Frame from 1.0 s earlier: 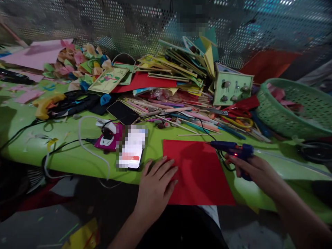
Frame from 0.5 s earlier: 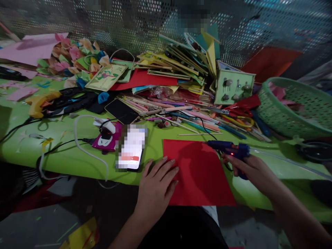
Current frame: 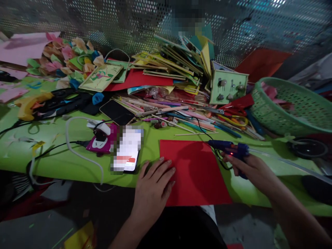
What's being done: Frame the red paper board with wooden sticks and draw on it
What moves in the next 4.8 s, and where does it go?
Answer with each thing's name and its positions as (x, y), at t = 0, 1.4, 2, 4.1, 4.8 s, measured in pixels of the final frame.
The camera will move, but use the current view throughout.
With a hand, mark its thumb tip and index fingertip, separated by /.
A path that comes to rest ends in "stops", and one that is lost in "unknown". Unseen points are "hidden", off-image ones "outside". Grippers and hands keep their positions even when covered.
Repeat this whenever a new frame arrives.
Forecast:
blue hot glue gun: hidden (237, 150) (234, 150) (256, 151) (256, 151)
left hand: (170, 177)/(177, 170) (170, 177)/(177, 170) (171, 177)/(177, 170) (165, 176)/(173, 170) (166, 166)/(169, 156)

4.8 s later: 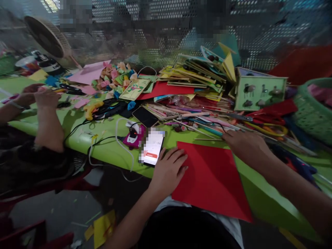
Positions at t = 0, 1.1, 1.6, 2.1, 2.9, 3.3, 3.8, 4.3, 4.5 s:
thin wooden stick: (209, 140) (196, 145) (195, 145) (195, 145) (197, 145) (202, 145) stops
left hand: (185, 166)/(188, 157) (190, 167)/(188, 159) (190, 167)/(188, 159) (188, 163)/(186, 158) (188, 161)/(187, 150) stops
right hand: (233, 138)/(226, 141) (211, 147)/(211, 149) (210, 147)/(210, 149) unknown

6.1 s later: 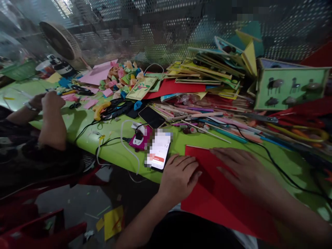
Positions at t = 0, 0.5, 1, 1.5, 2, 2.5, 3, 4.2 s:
left hand: (200, 171)/(201, 165) (200, 171)/(199, 167) (201, 173)/(199, 167) (202, 174)/(200, 168) (200, 172)/(201, 161) (213, 167)/(216, 154) (205, 152)/(207, 143) (202, 150)/(204, 140)
right hand: (220, 167)/(210, 151) (208, 164)/(202, 150) (206, 161)/(200, 147) (197, 157)/(190, 147) (238, 155)/(228, 140) (273, 162)/(260, 150) (265, 167)/(252, 154) (266, 172)/(250, 154)

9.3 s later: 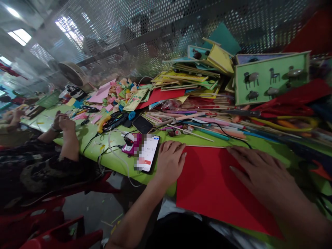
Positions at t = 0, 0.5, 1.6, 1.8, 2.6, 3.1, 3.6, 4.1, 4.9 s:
red paper board: (217, 185) (217, 185) (217, 185) (217, 185) (217, 185) (217, 185) (217, 185) (218, 184) (207, 200)
thin wooden stick: (209, 146) (209, 146) (209, 146) (209, 146) (209, 146) (209, 146) (209, 146) (208, 146) (185, 158)
left hand: (184, 152)/(186, 145) (179, 150)/(183, 142) (184, 153)/(187, 145) (184, 153)/(188, 145) (181, 152)/(184, 144) (180, 151)/(182, 143) (182, 152)/(185, 147) (185, 155)/(190, 149) (179, 170)/(175, 169)
right hand: (233, 166)/(229, 149) (233, 166)/(231, 147) (239, 163)/(233, 149) (238, 163)/(233, 148) (242, 166)/(236, 149) (243, 166)/(237, 149) (244, 164)/(240, 149) (251, 162)/(244, 146) (234, 184)/(222, 176)

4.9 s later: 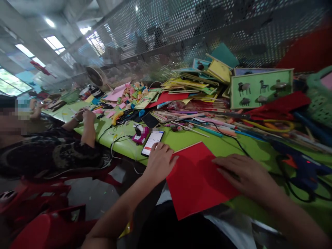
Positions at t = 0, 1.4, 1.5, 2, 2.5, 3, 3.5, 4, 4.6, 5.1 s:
red paper board: (198, 180) (206, 176) (206, 176) (204, 173) stops
thin wooden stick: (184, 149) (178, 157) stops
thin wooden stick: (196, 133) (196, 133) (196, 133) (194, 131) (212, 135) (211, 143) (209, 143) (208, 143) (213, 143) (213, 143)
left hand: (177, 155)/(174, 155) (185, 152)/(184, 151) (182, 143)/(183, 142) (185, 125)/(187, 126) (200, 133)/(202, 134) (186, 130)/(187, 131) (186, 134)/(188, 134) (189, 137)/(190, 138) stops
right hand: (220, 168)/(212, 163) (222, 162)/(215, 152) (221, 163)/(215, 151) (230, 158)/(223, 148) (222, 137)/(220, 139) (229, 147)/(227, 145) (228, 144)/(224, 147) (225, 144)/(221, 147) (242, 144)/(240, 147) (241, 147)/(242, 151)

